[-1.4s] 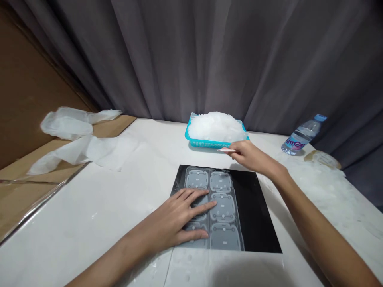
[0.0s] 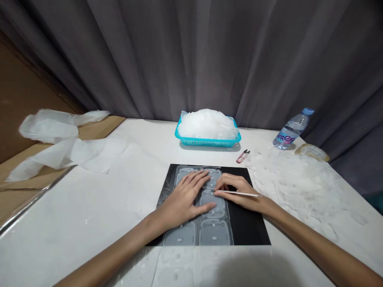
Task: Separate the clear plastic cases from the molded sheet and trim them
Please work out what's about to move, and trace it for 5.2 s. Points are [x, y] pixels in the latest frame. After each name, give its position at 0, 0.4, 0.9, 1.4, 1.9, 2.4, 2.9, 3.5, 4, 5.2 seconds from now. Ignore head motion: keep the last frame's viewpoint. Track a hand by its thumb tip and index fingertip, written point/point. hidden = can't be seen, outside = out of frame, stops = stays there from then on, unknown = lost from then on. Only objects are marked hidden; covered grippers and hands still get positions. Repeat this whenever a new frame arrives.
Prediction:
white craft knife: [238, 193] [238, 194] [241, 197] [235, 204] [278, 139] [239, 175] [247, 171] [243, 177] [243, 178] [233, 180]
clear plastic case: [214, 179] [214, 179] [214, 179] [214, 179] [254, 130] [206, 191] [208, 194] [206, 183] [204, 180] hidden
left hand: [215, 205]/[213, 176] [217, 206]/[214, 176] [217, 206]/[213, 179] [217, 207]/[211, 176] [216, 205]/[205, 166] [211, 198]/[211, 190] [211, 195]/[210, 196] [205, 178]/[212, 180] [195, 165]/[211, 179] [196, 138]/[187, 123]
right hand: [217, 193]/[217, 194] [217, 194]/[217, 194] [221, 193]/[224, 197] [216, 193]/[211, 187] [263, 131]/[257, 136] [215, 183]/[212, 188] [226, 168]/[221, 169] [220, 172]/[218, 174] [220, 171]/[217, 175] [215, 172]/[212, 177]

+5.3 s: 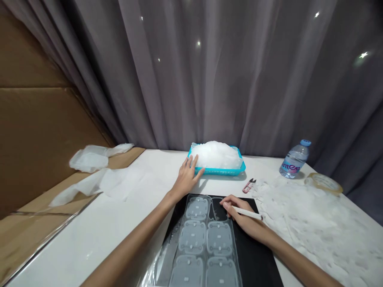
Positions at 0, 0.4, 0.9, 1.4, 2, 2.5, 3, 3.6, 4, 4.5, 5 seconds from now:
white craft knife: [243, 211] [248, 213] [222, 227] [221, 229] [223, 238] [220, 235] [236, 188] [231, 191] [225, 231] [224, 237] [225, 227]
clear plastic case: [197, 208] [197, 208] [197, 208] [197, 208] [197, 208] [197, 208] [216, 184] [190, 210] [185, 210] [183, 209] [185, 207]
left hand: [205, 169]/[199, 157] [200, 200]/[200, 187] [201, 234]/[204, 208] [201, 234]/[204, 208] [201, 234]/[203, 208] [202, 232]/[202, 200] [201, 235]/[200, 194] [201, 210]/[200, 209] [198, 209]/[194, 210] [193, 201]/[187, 206] [192, 197]/[189, 203]
right hand: [224, 202]/[222, 208] [226, 203]/[226, 205] [203, 226]/[205, 227] [202, 227]/[204, 228] [203, 225]/[205, 230] [200, 223]/[199, 218] [223, 176]/[222, 183] [207, 189]/[202, 188] [201, 217]/[201, 219] [203, 217]/[202, 220] [213, 204]/[209, 203]

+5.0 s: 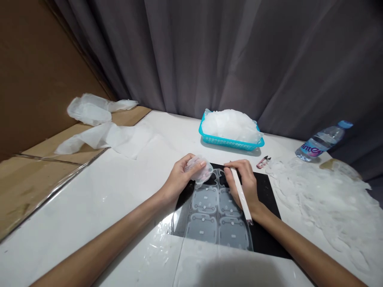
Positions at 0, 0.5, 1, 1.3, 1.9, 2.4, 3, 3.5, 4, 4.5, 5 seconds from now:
white craft knife: [241, 194] [237, 201] [236, 196] [240, 196] [250, 183] [255, 183] [229, 202] [241, 205] [235, 207] [228, 206] [229, 208]
clear plastic case: [200, 170] [203, 166] [204, 166] [204, 168] [192, 173] [201, 177] [204, 185] stops
left hand: [208, 161]/[203, 167] [212, 169]/[209, 164] [212, 174]/[207, 166] [211, 176]/[208, 165] [200, 183]/[194, 179] [206, 180]/[205, 184] [210, 183]/[212, 188] [207, 180]/[209, 187] [209, 177]/[212, 185] [206, 174]/[211, 182] [209, 182]/[216, 182]
right hand: [228, 171]/[225, 170] [214, 180]/[213, 183] [212, 181]/[213, 179] [214, 179]/[216, 182] [230, 165]/[233, 171] [237, 161]/[234, 170] [219, 178]/[217, 183] [225, 179]/[221, 187] [222, 180]/[222, 186] [219, 181]/[219, 181] [222, 180]/[221, 184]

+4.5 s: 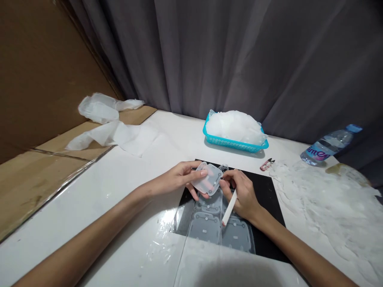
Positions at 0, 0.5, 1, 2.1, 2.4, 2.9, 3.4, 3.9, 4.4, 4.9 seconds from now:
white craft knife: [230, 206] [231, 208] [232, 209] [264, 228] [257, 230] [245, 230] [249, 230] stops
clear plastic case: [207, 179] [209, 181] [210, 183] [209, 160] [208, 161] stops
left hand: [210, 173]/[214, 181] [212, 181]/[219, 182] [208, 164]/[220, 181] [212, 187]/[216, 157] [216, 189]/[216, 162] [217, 192]/[214, 166] [218, 193]/[213, 167] [219, 186]/[213, 164] [218, 182]/[216, 165] [220, 183]/[217, 163]
right hand: [222, 180]/[222, 180] [225, 180]/[224, 184] [228, 180]/[225, 182] [230, 198]/[235, 192] [225, 201]/[229, 196] [224, 199]/[225, 198] [228, 194]/[229, 194] [228, 195]/[229, 195] [228, 197]/[233, 197] [230, 194]/[232, 195]

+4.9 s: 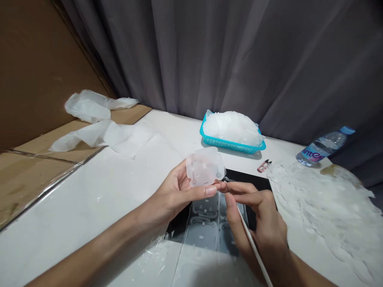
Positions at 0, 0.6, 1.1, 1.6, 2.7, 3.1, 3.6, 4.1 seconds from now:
left hand: [219, 188]/[215, 167] [221, 193]/[214, 167] [219, 192]/[213, 169] [220, 193]/[214, 171] [222, 189]/[219, 171] [220, 192]/[215, 170] [222, 194]/[216, 170] [224, 195]/[218, 172]
right hand: [229, 200]/[232, 201] [231, 198]/[231, 199] [231, 198]/[231, 200] [230, 195]/[232, 196] [230, 196]/[235, 198] [231, 194]/[233, 193] [233, 191]/[234, 189] [232, 189]/[234, 190]

